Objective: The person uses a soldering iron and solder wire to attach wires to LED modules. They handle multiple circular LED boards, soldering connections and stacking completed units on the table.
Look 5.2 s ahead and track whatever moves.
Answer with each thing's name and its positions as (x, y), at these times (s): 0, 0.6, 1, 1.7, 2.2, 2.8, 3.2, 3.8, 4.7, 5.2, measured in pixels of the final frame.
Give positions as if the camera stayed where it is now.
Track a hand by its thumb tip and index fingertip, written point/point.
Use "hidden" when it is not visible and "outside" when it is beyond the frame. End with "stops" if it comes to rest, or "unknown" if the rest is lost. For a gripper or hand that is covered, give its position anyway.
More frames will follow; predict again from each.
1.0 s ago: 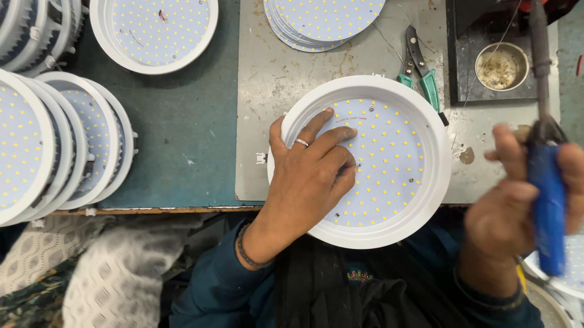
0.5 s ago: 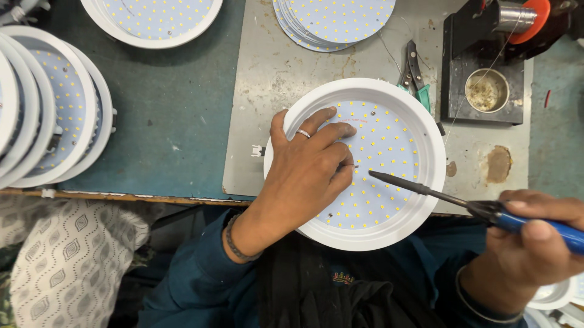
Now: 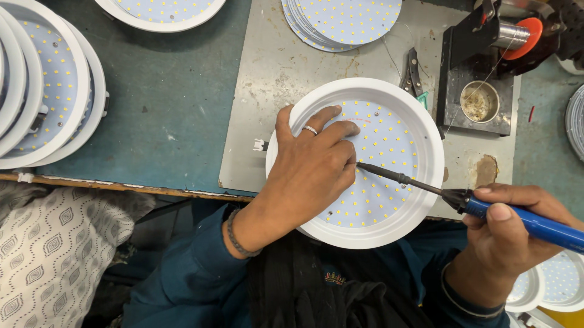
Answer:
blue soldering iron: (467, 201) (471, 202) (485, 209) (483, 211) (496, 212) (486, 153) (434, 165) (437, 126) stops
white round LED light housing: (355, 163) (348, 166) (345, 165) (345, 165) (346, 167) (309, 57) outside outside stops
white round LED light housing: hidden hidden hidden hidden hidden (343, 189) (343, 189) (368, 158) (382, 158) (376, 158)
left hand: (349, 159)/(344, 163) (350, 162)/(346, 161) (350, 162)/(346, 161) (348, 162)/(345, 162) (351, 162)/(348, 159) (226, 38)/outside outside (341, 172)/(341, 167) (340, 166)/(344, 163) (341, 174)/(338, 172)
right hand: (502, 207)/(496, 202) (505, 207)/(515, 197) (523, 212)/(540, 205) (520, 217)/(542, 209) (538, 224)/(551, 217) (512, 204)/(503, 187) (426, 202)/(434, 175) (391, 166)/(430, 143) (395, 167)/(433, 136) (396, 168)/(432, 137)

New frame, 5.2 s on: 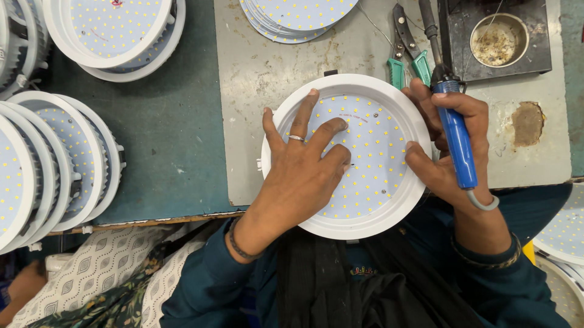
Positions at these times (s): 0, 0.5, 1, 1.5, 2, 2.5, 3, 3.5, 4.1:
blue soldering iron: (444, 84) (450, 83) (535, 156) (476, 191) (503, 186) outside (579, 16) outside (528, 168)
white round LED light housing: (346, 157) (343, 160) (333, 170) (317, 179) (310, 180) (332, 171) (334, 170) (328, 173) (312, 172)
left hand: (345, 166)/(341, 165) (339, 169)/(336, 166) (341, 169)/(337, 170) (341, 169)/(336, 173) (339, 168)/(336, 173) (348, 158)/(344, 155) (352, 158)/(351, 154) (356, 163)/(349, 158) (353, 162)/(351, 159)
right hand: (408, 145)/(438, 103) (412, 144)/(441, 105) outside/(580, 157) (519, 200)/(516, 183) (557, 190)/outside outside outside outside outside/(553, 164)

